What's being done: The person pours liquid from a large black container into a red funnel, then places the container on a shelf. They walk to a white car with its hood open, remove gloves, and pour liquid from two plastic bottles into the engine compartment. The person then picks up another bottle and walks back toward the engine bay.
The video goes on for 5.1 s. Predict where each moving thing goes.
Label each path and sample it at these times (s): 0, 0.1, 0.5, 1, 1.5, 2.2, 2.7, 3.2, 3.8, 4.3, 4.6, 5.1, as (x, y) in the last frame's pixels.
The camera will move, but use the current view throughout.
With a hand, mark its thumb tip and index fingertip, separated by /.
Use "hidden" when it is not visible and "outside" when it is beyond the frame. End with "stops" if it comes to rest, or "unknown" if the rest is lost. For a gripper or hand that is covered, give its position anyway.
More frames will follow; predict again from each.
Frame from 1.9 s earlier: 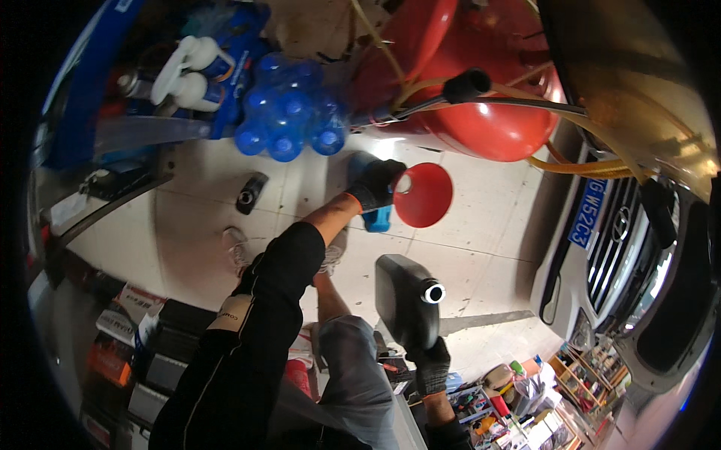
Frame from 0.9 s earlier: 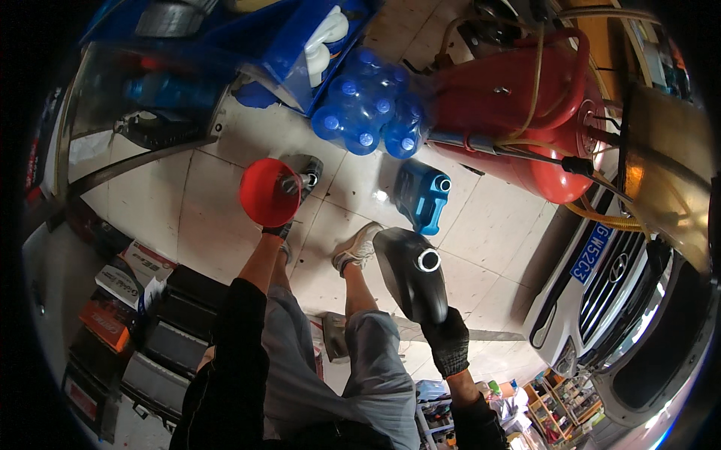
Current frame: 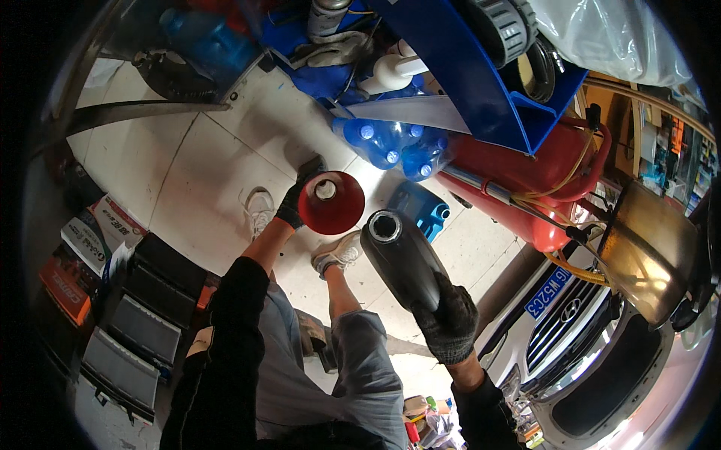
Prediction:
large black oil jug: (403, 261) (404, 262) (451, 266) (413, 216) (402, 217) (372, 211) (363, 122) (360, 159) (313, 87) (257, 71) (281, 68) (260, 63)
red funnel: (331, 202) (333, 201) (344, 201) (351, 186) (342, 185) (305, 201) (298, 162) (307, 197) (259, 154) (243, 153) (228, 152) (181, 151)
left hand: (316, 183)/(325, 179) (320, 182)/(327, 180) (332, 184)/(333, 187) (342, 200)/(338, 185) (330, 188)/(334, 184) (319, 194)/(317, 177) (317, 168)/(314, 149) (310, 187)/(304, 174) (311, 199)/(306, 187) (307, 213)/(302, 203) (256, 179)/(252, 170) (177, 98)/(168, 74)
right hand: (412, 306)/(435, 272) (411, 301)/(428, 266) (368, 242)/(361, 228) (308, 264)/(310, 253) (312, 279)/(313, 270) (290, 286)/(292, 277) (303, 288)/(305, 280) (308, 328)/(314, 323) (294, 291)/(302, 292) (267, 238)/(275, 235) (256, 211)/(264, 205) (256, 185)/(262, 175)

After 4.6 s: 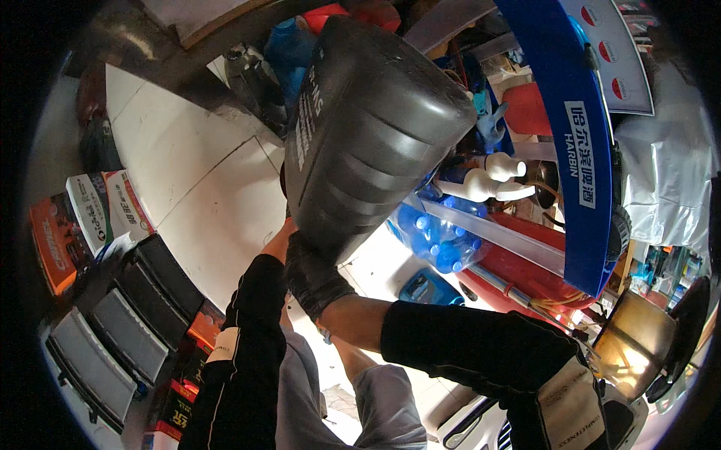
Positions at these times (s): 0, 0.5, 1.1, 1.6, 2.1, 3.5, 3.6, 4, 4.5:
large black oil jug: (366, 135) (367, 130) (342, 140) (359, 138) (361, 176) (312, 210) (301, 203) (268, 176) (270, 151)
red funnel: (335, 195) (374, 183) stops
small black oil bottle: (349, 237) (349, 237) (349, 237) (349, 237) (349, 237) (349, 237) (349, 237) (340, 193) (349, 195)
left hand: (295, 230)/(293, 219) (288, 128)/(289, 95) (305, 40)/(307, 31) (333, 36)/(330, 28) (357, 190)/(471, 128) (238, 189)/(358, 156) (231, 184)/(348, 139) (218, 170)/(330, 93) (210, 171)/(341, 67)
right hand: (302, 268)/(308, 263) (308, 242)/(316, 234) (322, 247)/(317, 231) (317, 238)/(318, 230) (309, 239)/(310, 235) (303, 221)/(331, 205) (297, 212)/(328, 201) (324, 171)/(309, 168) (340, 176)/(324, 174)

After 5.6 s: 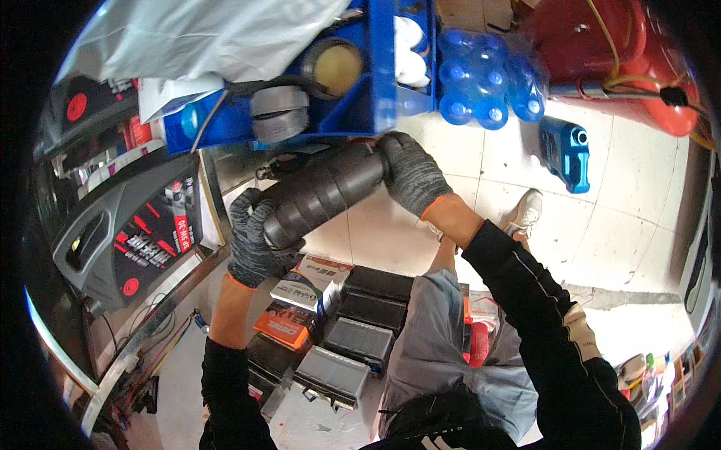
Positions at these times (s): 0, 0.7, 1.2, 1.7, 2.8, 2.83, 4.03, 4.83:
large black oil jug: (323, 191) (322, 191) (319, 176) (321, 171) (378, 111) (375, 112) (314, 195) (335, 152)
left hand: (295, 243)/(272, 202) (283, 237)/(293, 204) (285, 199)/(292, 160) (271, 212)/(290, 193) (346, 161)/(340, 149) (346, 161)/(342, 148) (352, 170)/(352, 163) (359, 159)/(359, 148)
right hand: (386, 166)/(375, 140) (388, 176)/(388, 157) (371, 176)/(374, 156) (379, 180)/(380, 155) (396, 188)/(392, 166) (394, 189)/(390, 167) (378, 192)/(378, 174) (372, 184)/(367, 160)

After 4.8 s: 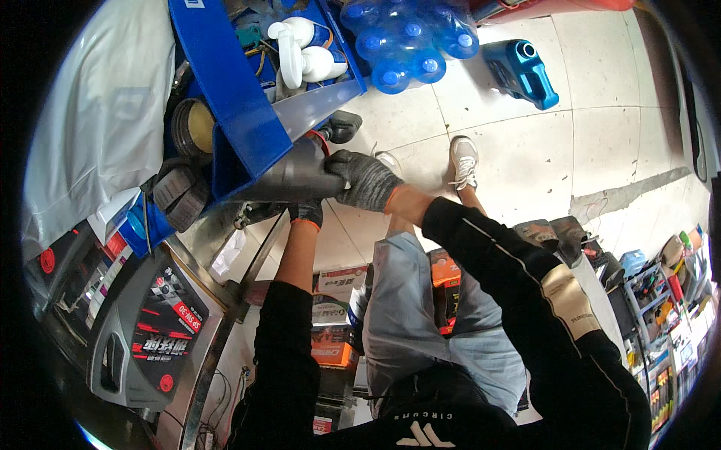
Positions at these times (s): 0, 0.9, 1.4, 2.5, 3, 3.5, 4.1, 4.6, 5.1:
large black oil jug: (287, 178) (290, 228) (278, 220) (308, 226) (265, 215) (276, 241) (247, 202) hidden hidden
red funnel: (317, 142) hidden hidden hidden hidden hidden (345, 162) stops
left hand: (321, 168)/(317, 158) (327, 185)/(322, 174) (344, 155)/(335, 146) (352, 162)/(337, 154) (350, 171)/(332, 162) (329, 260)/(298, 246) (252, 267)/(171, 232) unknown
right hand: (337, 191)/(321, 171) (353, 210)/(340, 202) (368, 168)/(351, 163) (387, 197)/(374, 185) (378, 197)/(365, 184) (349, 184)/(336, 171) (300, 151)/(282, 129) (333, 150)/(315, 127) (406, 179)/(399, 163)

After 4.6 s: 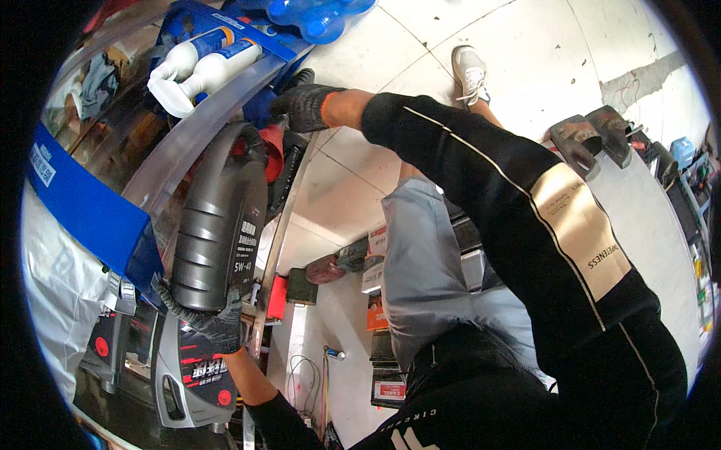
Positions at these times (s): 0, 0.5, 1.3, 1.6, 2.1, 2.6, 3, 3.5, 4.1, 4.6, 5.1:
right hand: (294, 128)/(267, 116) (387, 122)/(373, 107) (418, 139)/(407, 125) (402, 145)/(389, 131) (418, 139)/(410, 126) (333, 155)/(317, 132) (241, 194)/(221, 175) (257, 179)/(217, 154) (253, 174)/(210, 149) (331, 153)/(312, 117) (429, 128)/(417, 101)

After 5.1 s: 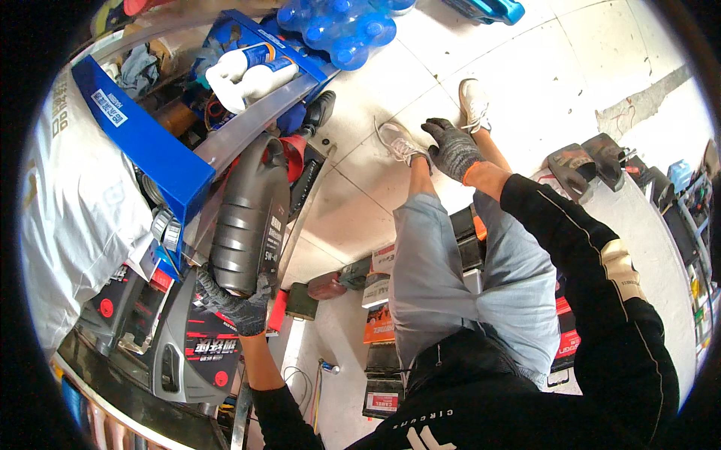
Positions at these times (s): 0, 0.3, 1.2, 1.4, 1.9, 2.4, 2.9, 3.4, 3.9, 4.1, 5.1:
large black oil jug: (251, 216) (252, 216) (254, 219) (253, 218) (255, 215) (250, 217) (258, 230) (266, 222) stops
left hand: (264, 273)/(200, 265) (271, 274)/(199, 265) (273, 275)/(206, 268) (273, 272)/(202, 264) (270, 266)/(205, 260) (269, 267)/(206, 260) (282, 256)/(228, 255) (289, 252)/(226, 248) (294, 257)/(230, 253) stops
right hand: (434, 149)/(425, 126) (438, 152)/(430, 129) (438, 153)/(429, 132) (440, 152)/(431, 132) (426, 157)/(416, 136) (346, 165)/(332, 145) (268, 168)/(277, 150) (260, 157)/(274, 143) (264, 154)/(275, 141) (265, 155)/(276, 142) (253, 166)/(260, 149)

